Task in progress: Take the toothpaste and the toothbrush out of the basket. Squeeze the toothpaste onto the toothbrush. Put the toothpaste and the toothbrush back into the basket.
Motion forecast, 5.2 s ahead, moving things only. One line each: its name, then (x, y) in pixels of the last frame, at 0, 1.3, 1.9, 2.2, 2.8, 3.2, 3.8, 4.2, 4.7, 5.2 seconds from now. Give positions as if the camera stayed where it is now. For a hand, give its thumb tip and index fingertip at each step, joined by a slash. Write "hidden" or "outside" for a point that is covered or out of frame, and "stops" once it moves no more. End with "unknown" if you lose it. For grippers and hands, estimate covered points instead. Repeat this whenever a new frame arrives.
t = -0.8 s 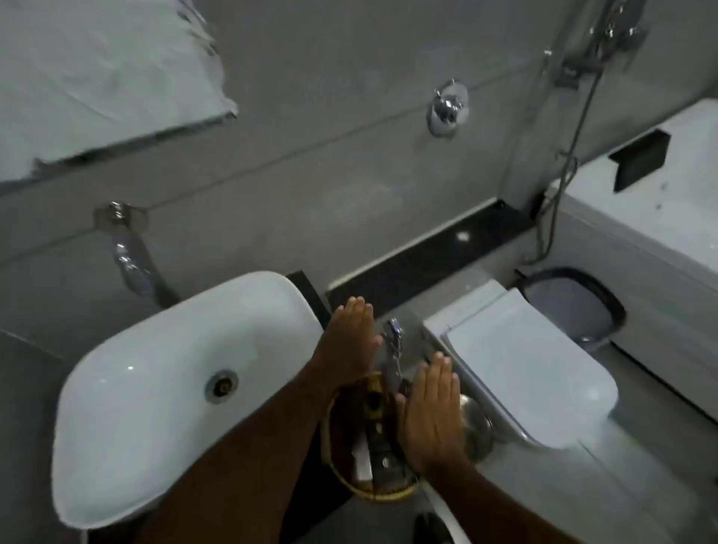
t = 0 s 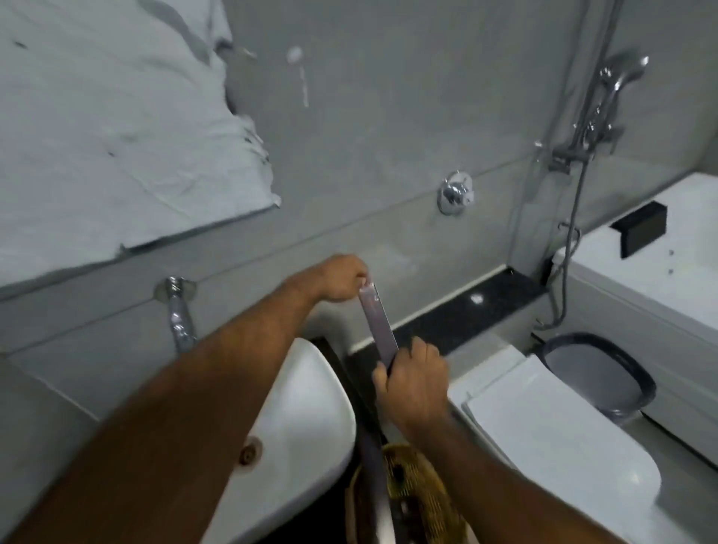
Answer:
long dark brown cardboard box: (379, 326) (223, 230) (264, 180) (375, 258) (526, 418) (527, 507) (498, 519) (479, 526) stops
white toothbrush: hidden (202, 315) (169, 298) (290, 317) (500, 418) (486, 500) (492, 478) (459, 404) (420, 443) (430, 511)
small red and blue toothpaste tube: hidden (224, 309) (190, 327) (308, 342) (511, 429) (491, 510) (501, 483) (473, 405) (357, 490) (366, 508)
left hand: (358, 282)/(360, 289) (212, 292)/(237, 283) (187, 311)/(214, 310) (305, 337)/(315, 340) (513, 434)/(515, 441) (495, 512)/(491, 516) (507, 486)/(501, 487) (480, 408)/(480, 414) (369, 500)/(370, 499) (379, 518)/(372, 512)
right hand: (381, 364)/(402, 366) (222, 184)/(188, 184) (312, 185)/(300, 171) (380, 302)/(378, 284) (527, 438)/(530, 424) (530, 526)/(523, 519) (533, 520)/(524, 505) (505, 418)/(502, 417) (455, 405)/(462, 398) (427, 462)/(422, 454)

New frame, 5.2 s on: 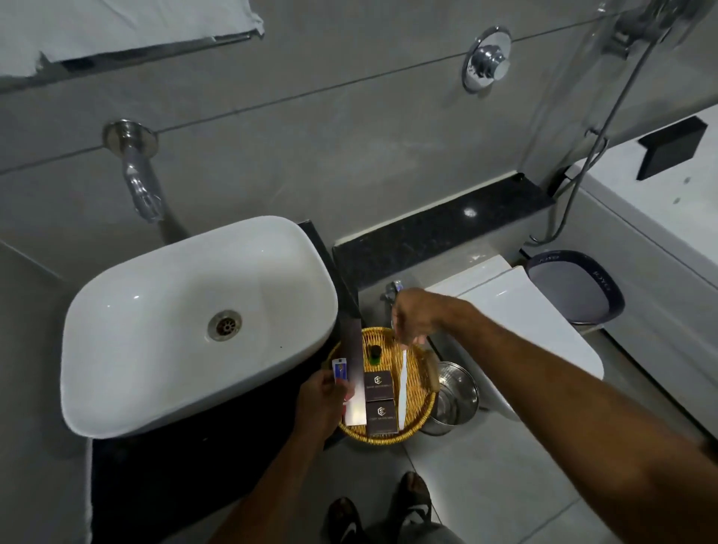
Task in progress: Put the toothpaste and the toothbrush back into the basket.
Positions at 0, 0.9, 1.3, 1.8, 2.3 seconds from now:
small red and blue toothpaste tube: (341, 378) (339, 377) (376, 351) (405, 352) (410, 389)
left hand: (353, 386)/(347, 381) (347, 383)/(345, 377) (375, 346)/(379, 350) (378, 351)/(386, 368) (374, 376)/(357, 347)
right hand: (405, 345)/(402, 337) (395, 336)/(396, 339) (400, 370)/(397, 373) (427, 356)/(426, 357) (406, 359)/(412, 358)

